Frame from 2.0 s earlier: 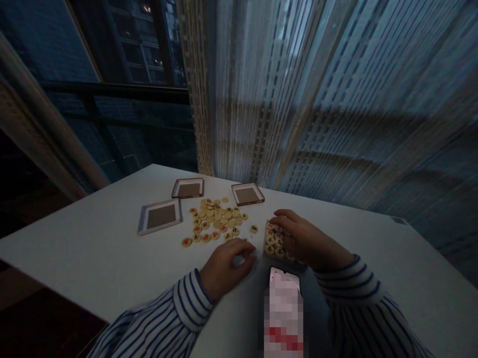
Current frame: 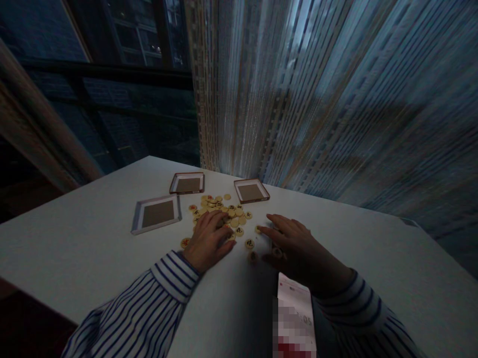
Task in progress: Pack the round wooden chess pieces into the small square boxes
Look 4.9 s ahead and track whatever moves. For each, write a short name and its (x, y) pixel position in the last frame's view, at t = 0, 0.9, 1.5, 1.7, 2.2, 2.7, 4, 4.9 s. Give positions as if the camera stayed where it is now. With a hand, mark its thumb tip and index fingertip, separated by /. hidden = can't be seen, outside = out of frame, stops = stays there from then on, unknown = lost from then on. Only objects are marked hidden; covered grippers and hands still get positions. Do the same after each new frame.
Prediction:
round wooden chess piece with dark character: (239, 232) (235, 235) (236, 234) (236, 236) (239, 236) (263, 224) (279, 230) (281, 229)
left hand: (231, 240)/(233, 234) (235, 240)/(236, 231) (240, 240)/(237, 230) (242, 243)/(238, 231) (241, 235)/(232, 235) (266, 221)/(258, 218) (280, 231)/(273, 229) (281, 229)/(280, 230)
right hand: (265, 257)/(259, 229) (265, 257)/(259, 231) (265, 256)/(259, 230) (265, 257)/(259, 231) (264, 256)/(259, 230) (274, 235)/(268, 228) (288, 230)/(276, 224) (285, 236)/(276, 226)

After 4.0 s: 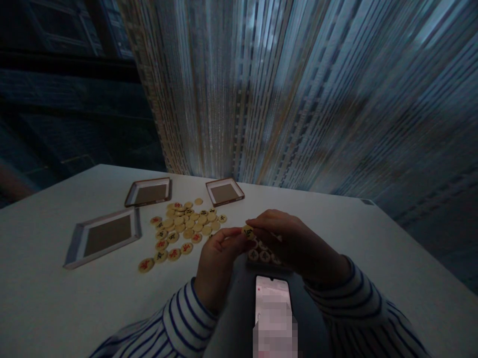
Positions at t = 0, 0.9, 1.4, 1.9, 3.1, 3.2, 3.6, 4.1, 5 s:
right hand: (256, 232)/(244, 227) (252, 239)/(244, 229) (253, 238)/(245, 224) (258, 240)/(252, 229) (279, 244)/(277, 243) (280, 245)/(277, 244) (281, 245)/(276, 247) (279, 245)/(276, 248) (283, 246)/(277, 248)

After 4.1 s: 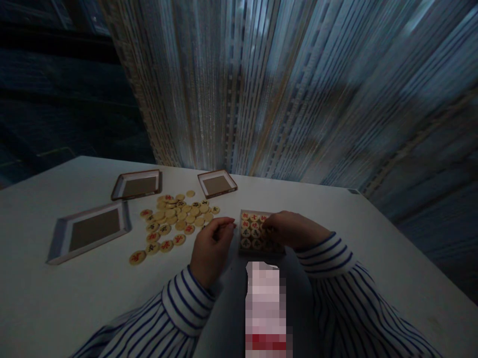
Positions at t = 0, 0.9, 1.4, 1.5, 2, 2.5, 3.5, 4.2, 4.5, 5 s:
left hand: (235, 226)/(235, 224) (234, 226)/(235, 224) (234, 226)/(235, 224) (234, 226)/(235, 224) (234, 226)/(235, 224) (233, 224)/(233, 222) (230, 230)/(228, 243) (242, 255)/(243, 256) (234, 265)/(237, 267) (249, 293)/(246, 290)
right hand: (270, 233)/(268, 236) (274, 234)/(269, 236) (273, 233)/(267, 236) (274, 234)/(267, 237) (272, 226)/(269, 229) (272, 214)/(270, 216) (281, 236)/(273, 230) (271, 252)/(263, 249) (275, 251)/(264, 247) (269, 254)/(260, 248)

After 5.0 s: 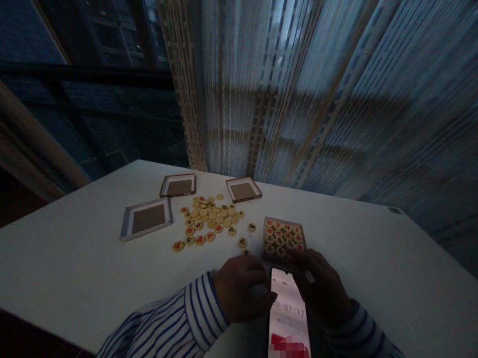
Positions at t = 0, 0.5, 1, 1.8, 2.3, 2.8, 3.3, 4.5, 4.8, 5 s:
left hand: (273, 294)/(271, 292) (246, 251)/(246, 237) (243, 262)/(247, 238) (248, 255)/(248, 257) (241, 249)/(244, 246) (212, 195)/(214, 195) (201, 204)/(204, 203) (205, 212)/(208, 212) stops
right hand: (294, 262)/(286, 255) (298, 256)/(297, 240) (301, 249)/(303, 234) (299, 251)/(301, 235) (300, 250)/(300, 234) (300, 249)/(301, 234) (297, 240)/(297, 227) (241, 222)/(236, 219) (238, 221)/(233, 219) (239, 221)/(236, 222)

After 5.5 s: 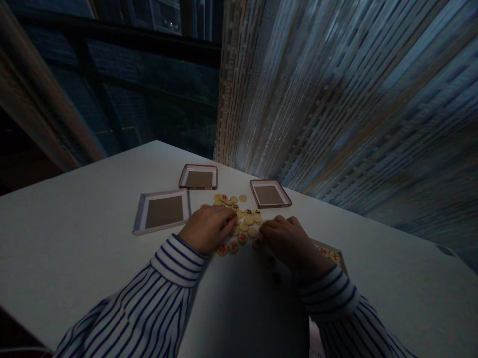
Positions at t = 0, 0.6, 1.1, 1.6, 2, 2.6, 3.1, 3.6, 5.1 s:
round wooden chess piece with dark character: (258, 245) (258, 245) (258, 245) (258, 245) (248, 279) (247, 274) stops
left hand: (234, 220)/(235, 220) (234, 220)/(235, 221) (234, 219)/(235, 220) (241, 233)/(241, 235) (253, 283)/(249, 279) (246, 250)/(248, 242) (232, 222)/(230, 221) stops
right hand: (266, 236)/(266, 240) (267, 225)/(258, 218) (267, 226)/(263, 227) (271, 238)/(265, 229) (268, 239)/(267, 241) (270, 235)/(262, 228) (268, 237)/(266, 233) (270, 239)/(267, 239) (262, 233)/(252, 222)

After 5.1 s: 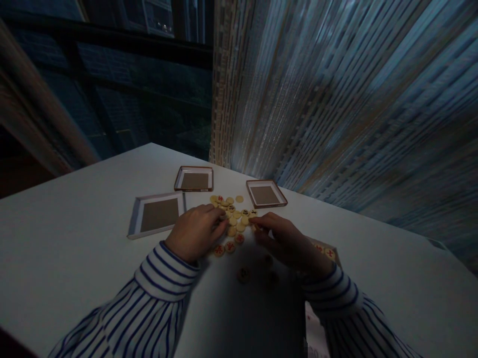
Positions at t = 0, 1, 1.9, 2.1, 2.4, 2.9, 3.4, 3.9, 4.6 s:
left hand: (227, 220)/(224, 221) (220, 219)/(221, 216) (212, 214)/(213, 209) (211, 213)/(212, 210) (219, 221)/(221, 218) (231, 235)/(236, 231) (234, 235)/(236, 232) (230, 226)/(240, 215) (233, 218)/(234, 208)
right hand: (258, 233)/(248, 223) (260, 239)/(253, 229) (260, 242)/(251, 238) (259, 245)/(255, 249) (255, 246)/(254, 249) (255, 244)/(251, 240) (257, 243)/(248, 233) stops

